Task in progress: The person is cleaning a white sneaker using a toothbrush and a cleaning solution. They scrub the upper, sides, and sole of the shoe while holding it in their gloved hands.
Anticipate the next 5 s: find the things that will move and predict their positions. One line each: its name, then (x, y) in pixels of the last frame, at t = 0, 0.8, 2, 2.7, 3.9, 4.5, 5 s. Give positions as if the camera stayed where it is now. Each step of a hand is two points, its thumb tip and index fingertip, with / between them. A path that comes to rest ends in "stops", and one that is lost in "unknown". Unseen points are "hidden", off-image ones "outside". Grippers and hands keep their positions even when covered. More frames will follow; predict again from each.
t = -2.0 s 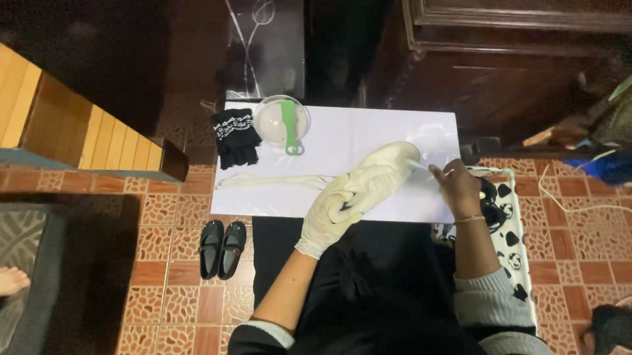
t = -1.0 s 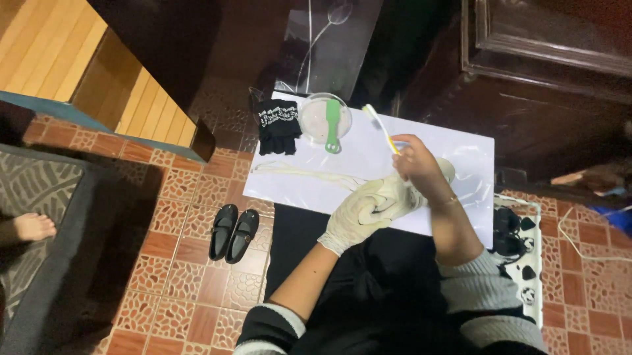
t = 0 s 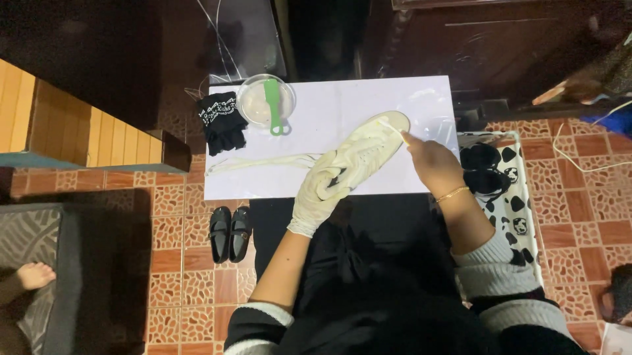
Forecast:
yellow and white toothbrush: (399, 132) (390, 122) (407, 117) (405, 154) (407, 148) (394, 151) (384, 158)
left hand: (349, 189)/(335, 172) (350, 183)/(337, 179) (352, 188)/(336, 175) (334, 171)/(323, 162) (322, 161)/(314, 156) (322, 163)/(314, 157) (325, 159)/(316, 152)
right hand: (410, 147)/(402, 137) (399, 132)/(391, 121) (415, 124)/(410, 116) (412, 167)/(407, 149) (414, 165)/(412, 150) (404, 168)/(402, 149) (394, 172)/(393, 160)

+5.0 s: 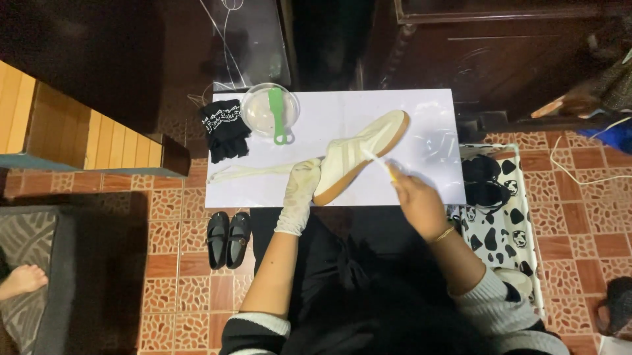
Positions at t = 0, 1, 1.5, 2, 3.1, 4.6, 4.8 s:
white sneaker with gum sole: (359, 155) (359, 175) (360, 174) (374, 169) (375, 163) stops
yellow and white toothbrush: (384, 167) (347, 129) (281, 114) (420, 165) (409, 180) (409, 162) (389, 169)
left hand: (326, 167)/(317, 160) (350, 195)/(334, 179) (357, 201)/(342, 182) (360, 197)/(345, 181) (357, 194)/(342, 176) stops
right hand: (395, 181)/(393, 169) (365, 147)/(359, 131) (302, 128)/(296, 120) (427, 190)/(423, 173) (416, 202)/(411, 180) (409, 183)/(402, 164) (403, 183)/(394, 167)

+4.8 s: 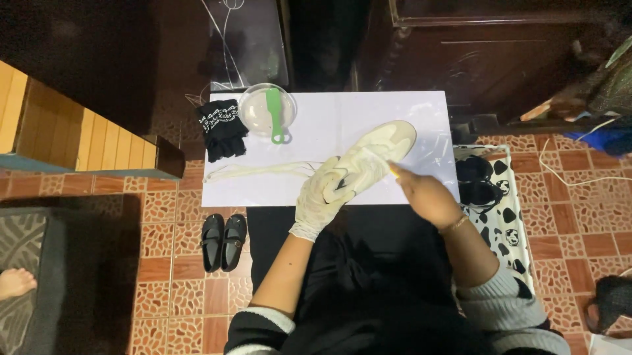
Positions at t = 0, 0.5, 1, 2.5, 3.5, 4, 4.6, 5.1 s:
yellow and white toothbrush: (387, 165) (355, 167) (366, 152) (409, 140) (399, 148) (282, 123) (388, 121) (406, 184)
right hand: (402, 179)/(392, 163) (373, 180)/(361, 166) (385, 166)/(375, 154) (417, 164)/(414, 144) (405, 168)/(402, 150) (306, 135)/(293, 123) (404, 144)/(394, 137) (415, 197)/(414, 179)

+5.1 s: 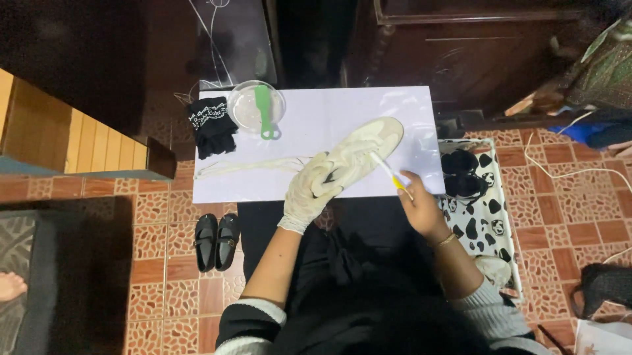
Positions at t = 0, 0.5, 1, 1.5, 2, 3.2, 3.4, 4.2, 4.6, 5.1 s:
white sneaker with gum sole: (359, 156) (360, 150) (361, 151) (359, 151) (358, 152) (355, 146) (353, 147) (353, 144) (356, 137) (349, 146)
yellow and white toothbrush: (392, 176) (378, 169) (404, 154) (412, 145) (399, 153) (393, 156) (386, 156) (329, 131) (268, 113) (376, 125)
left hand: (341, 187)/(328, 165) (341, 185)/(327, 165) (341, 185)/(326, 164) (341, 186)/(327, 163) (343, 187)/(328, 164) (325, 158)/(318, 151) (325, 159)/(319, 152) (325, 153)/(320, 146) (315, 157)/(311, 150) (318, 159)/(312, 148)
right hand: (401, 188)/(400, 170) (394, 184)/(385, 167) (411, 175)/(406, 156) (419, 166)/(412, 152) (407, 169)/(402, 153) (397, 172)/(394, 152) (390, 173)/(386, 153) (342, 144)/(330, 126) (282, 113)/(275, 112) (385, 145)/(381, 129)

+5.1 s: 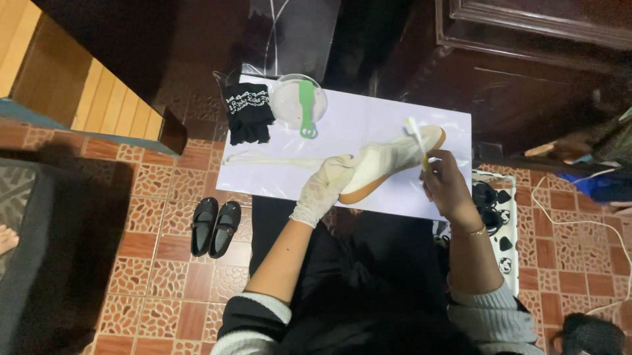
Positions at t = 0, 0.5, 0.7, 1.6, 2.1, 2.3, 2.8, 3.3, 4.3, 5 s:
white sneaker with gum sole: (387, 163) (391, 161) (390, 161) (389, 159) (389, 160) (389, 162) (395, 164) (400, 170) (396, 165) (393, 164)
yellow and white toothbrush: (421, 147) (417, 161) (394, 179) (398, 177) (414, 172) (401, 170) (409, 168) (416, 168) (381, 182) (373, 182)
left hand: (353, 170)/(348, 157) (350, 172)/(345, 164) (350, 171)/(345, 164) (348, 168)/(344, 163) (346, 170)/(342, 164) (345, 171)/(342, 167) (355, 179)/(349, 170) (364, 188)/(352, 172) (350, 171)/(346, 169) (342, 170)/(342, 167)
right hand: (427, 169)/(425, 152) (416, 185)/(412, 164) (407, 194)/(400, 175) (401, 199)/(398, 177) (416, 190)/(415, 169) (407, 191)/(401, 168) (417, 189)/(412, 171) (418, 189)/(412, 168) (392, 202)/(384, 183) (394, 200)/(382, 183)

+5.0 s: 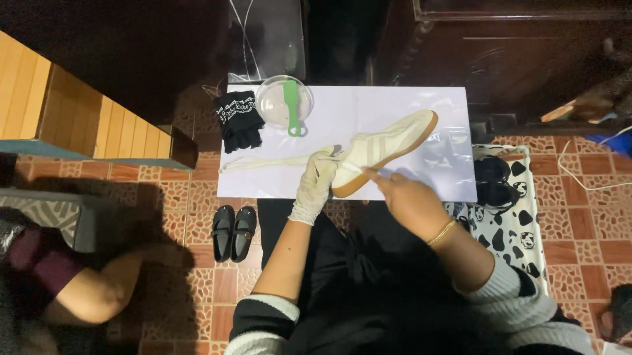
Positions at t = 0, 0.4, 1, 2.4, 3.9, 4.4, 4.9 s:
white sneaker with gum sole: (382, 151) (380, 149) (377, 146) (378, 144) (370, 144) (373, 154) (385, 156)
yellow and white toothbrush: (363, 172) (367, 169) (362, 188) (390, 169) (292, 109) (355, 108) (390, 168)
left hand: (331, 163)/(332, 160) (329, 166)/(328, 157) (328, 163)/(328, 154) (353, 175)/(331, 157) (368, 190)/(356, 154) (361, 188)/(366, 162) (361, 198)/(372, 188)
right hand: (385, 188)/(373, 172) (380, 189)/(372, 173) (379, 200)/(371, 183) (392, 185)/(387, 159) (312, 121)/(303, 113) (367, 129)/(363, 113) (405, 182)/(403, 174)

